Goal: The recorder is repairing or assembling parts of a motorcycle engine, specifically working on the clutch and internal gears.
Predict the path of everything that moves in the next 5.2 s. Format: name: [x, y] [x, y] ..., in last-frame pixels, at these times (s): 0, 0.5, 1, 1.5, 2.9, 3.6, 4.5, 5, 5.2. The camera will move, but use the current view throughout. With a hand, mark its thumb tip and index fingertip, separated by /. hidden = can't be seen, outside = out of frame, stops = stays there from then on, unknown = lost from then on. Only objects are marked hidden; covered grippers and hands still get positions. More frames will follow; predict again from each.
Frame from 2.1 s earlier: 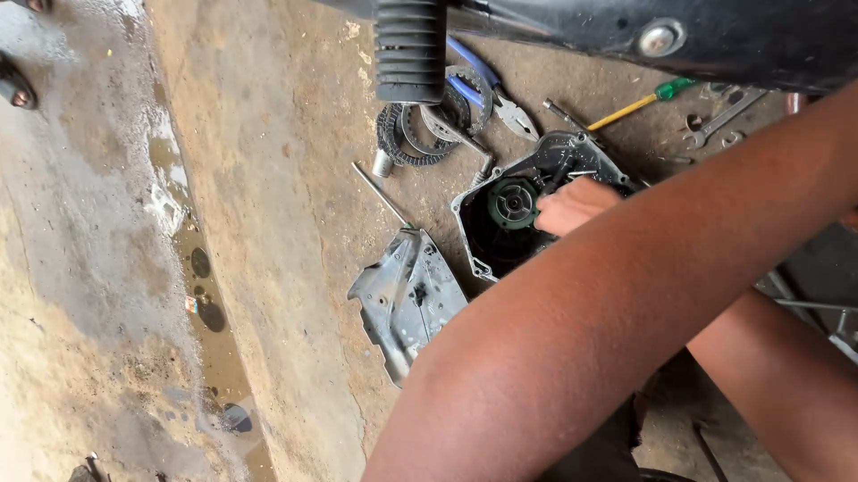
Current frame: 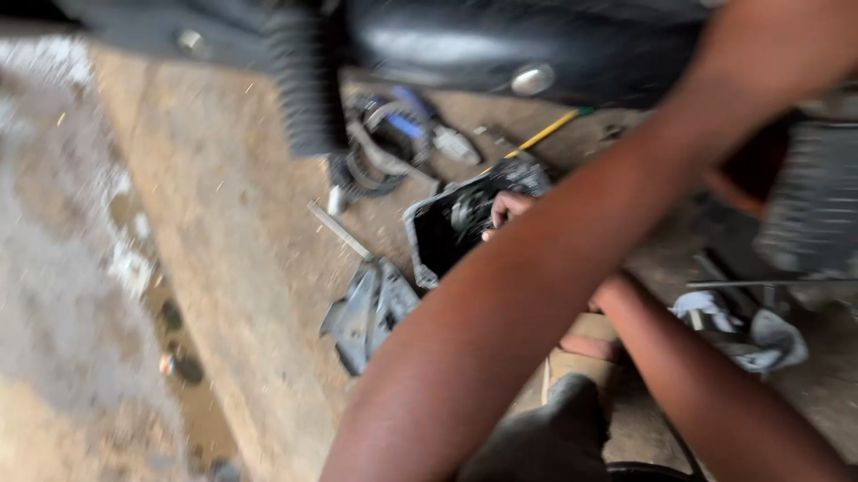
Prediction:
right hand: [493, 251]/[499, 241] [609, 254]/[589, 256] outside outside outside outside outside outside outside

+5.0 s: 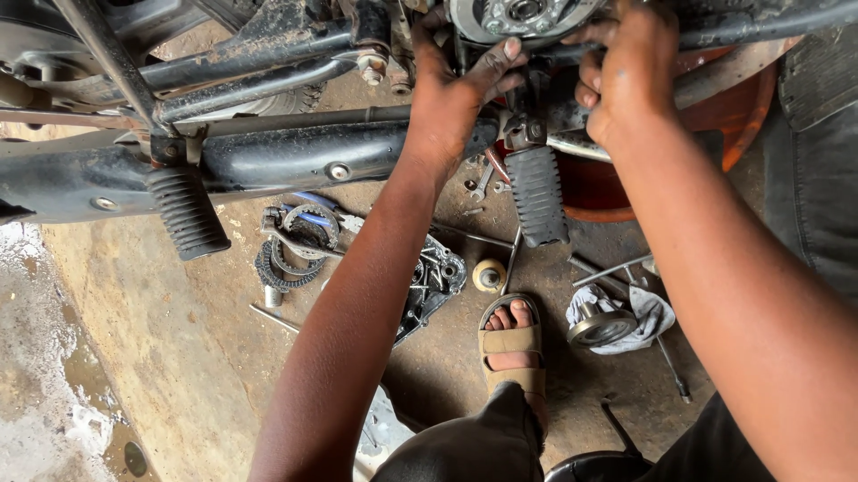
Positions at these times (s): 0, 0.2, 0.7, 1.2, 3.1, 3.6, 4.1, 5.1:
right hand: outside/[591, 0] outside/[600, 3] outside/[594, 9] outside/[603, 12] unknown

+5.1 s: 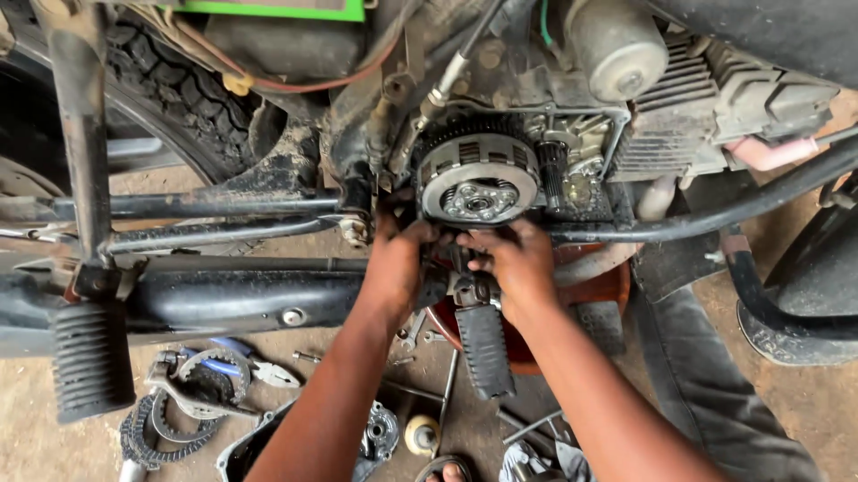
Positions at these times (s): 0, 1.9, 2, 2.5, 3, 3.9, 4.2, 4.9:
long T-handle socket wrench: [391, 386] [391, 386] [391, 386] [392, 398] [420, 384] [440, 378] [453, 373] [514, 253]
left hand: [428, 228]/[411, 192] [419, 231]/[436, 226] [358, 280]/[376, 251] [488, 358]/[444, 272] [414, 233]/[426, 236] [366, 290]/[374, 276] [402, 311]/[428, 321] [495, 377]/[503, 377]
right hand: [477, 235]/[481, 223] [520, 443]/[519, 451] [489, 432]/[493, 438] [428, 401]/[429, 395] [443, 407]/[448, 394] unknown

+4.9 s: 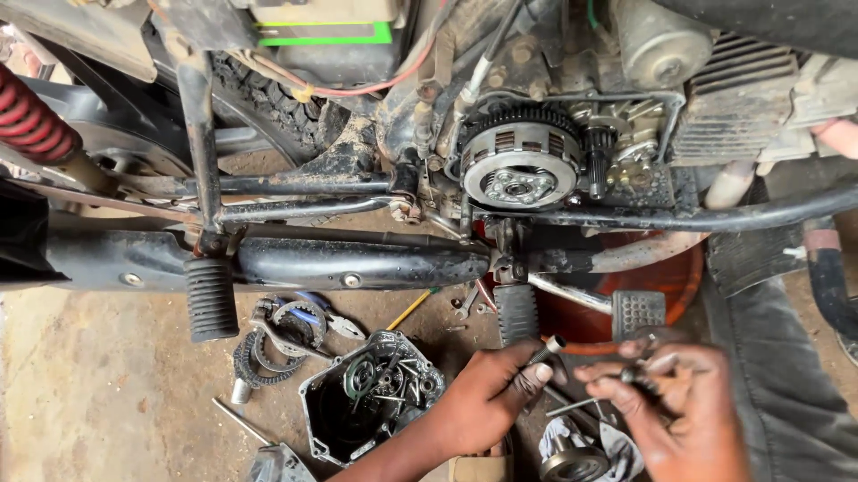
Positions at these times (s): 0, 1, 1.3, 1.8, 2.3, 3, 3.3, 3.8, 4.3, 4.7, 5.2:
long T-handle socket wrench: [516, 375] [399, 450] [403, 443] [422, 429] [430, 422] [362, 444] [386, 441] [487, 401] [553, 319] [496, 395] [435, 364]
small metal bolt: [641, 382] [604, 355] [607, 360] [613, 369] [579, 356] hidden hidden hidden hidden hidden hidden
left hand: [548, 371]/[556, 371] [566, 400]/[575, 364] [575, 410]/[595, 411] [575, 406]/[598, 409] [574, 379]/[588, 344] [511, 248]/[510, 241] [501, 259]/[492, 242] [540, 265]/[547, 238] [583, 180]/[608, 160] [539, 253]/[525, 197] [525, 254]/[524, 275]
right hand: [618, 386]/[653, 363] [613, 374]/[597, 343] [628, 394]/[609, 369] [633, 376]/[622, 350] [599, 348]/[599, 323] outside/[543, 442] [503, 481]/[524, 432] [510, 481]/[522, 432] outside/[507, 478] [471, 467]/[472, 434] [456, 448]/[455, 402]

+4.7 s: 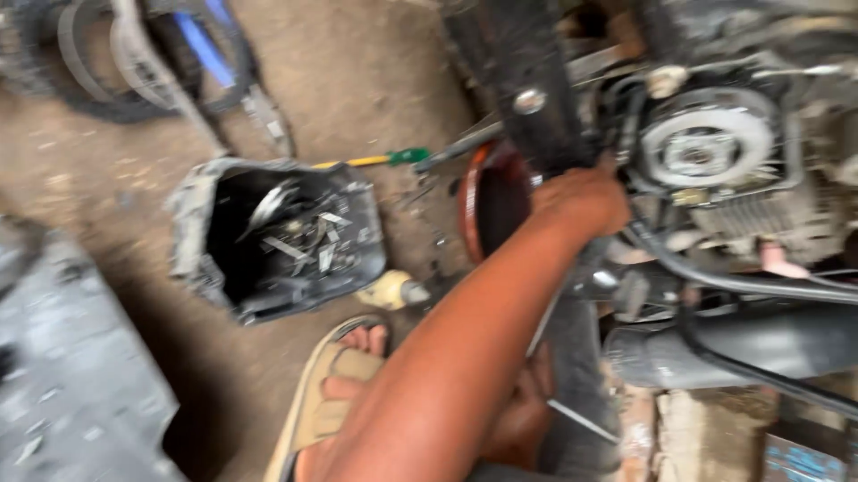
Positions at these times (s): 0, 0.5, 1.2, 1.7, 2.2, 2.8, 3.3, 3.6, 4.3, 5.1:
long T-handle socket wrench: [552, 305] [540, 256] [546, 268] [553, 290] [557, 277] [551, 272] [546, 263] [540, 264] [550, 272] [567, 268]
left hand: [608, 205]/[601, 151] [586, 197]/[574, 213] [622, 175]/[608, 162] [600, 177]/[574, 186] [602, 176]/[579, 169] [618, 183]/[603, 170] [615, 185]/[604, 145] [615, 187]/[611, 157] [601, 187]/[599, 155] [621, 179]/[612, 148]
right hand: [478, 363]/[494, 332] [489, 341]/[489, 297] unknown

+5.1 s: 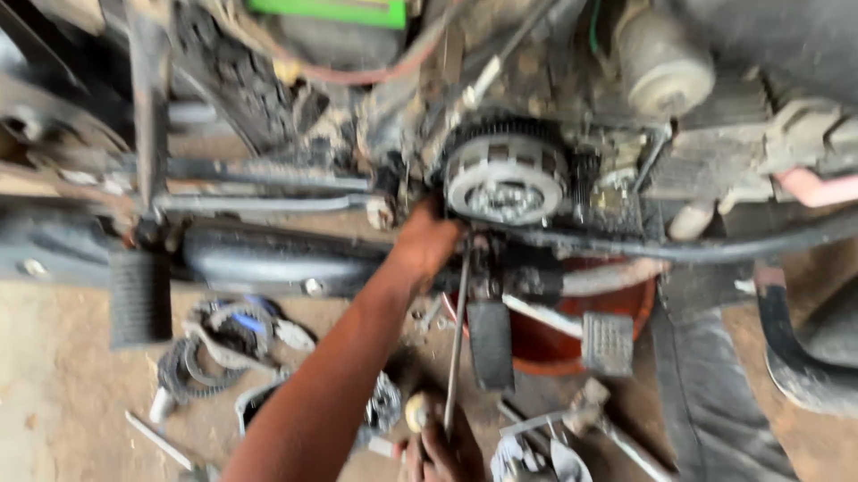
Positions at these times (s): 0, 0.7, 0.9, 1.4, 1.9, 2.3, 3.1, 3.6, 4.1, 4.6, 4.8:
long T-handle socket wrench: [459, 328] [459, 328] [457, 326] [466, 323] [468, 312] [478, 330] [445, 320] [430, 305] [422, 302] [449, 315] [444, 323]
left hand: [468, 223]/[463, 196] [467, 226]/[466, 195] [469, 230]/[462, 195] [474, 212]/[477, 185] [473, 214]/[477, 190] [471, 226]/[468, 206] [460, 356]/[471, 338] [439, 349]/[446, 347] [441, 337]/[449, 337] [465, 346]/[473, 339] [476, 352]/[473, 361]
right hand: [442, 452]/[443, 423] [443, 407]/[434, 401] [440, 403]/[429, 406] [449, 405]/[432, 404] [464, 392]/[449, 388] [479, 396]/[464, 406] [455, 382]/[443, 395] [441, 406]/[428, 383] [431, 411]/[414, 417] [436, 408]/[418, 415] [430, 404]/[406, 411]

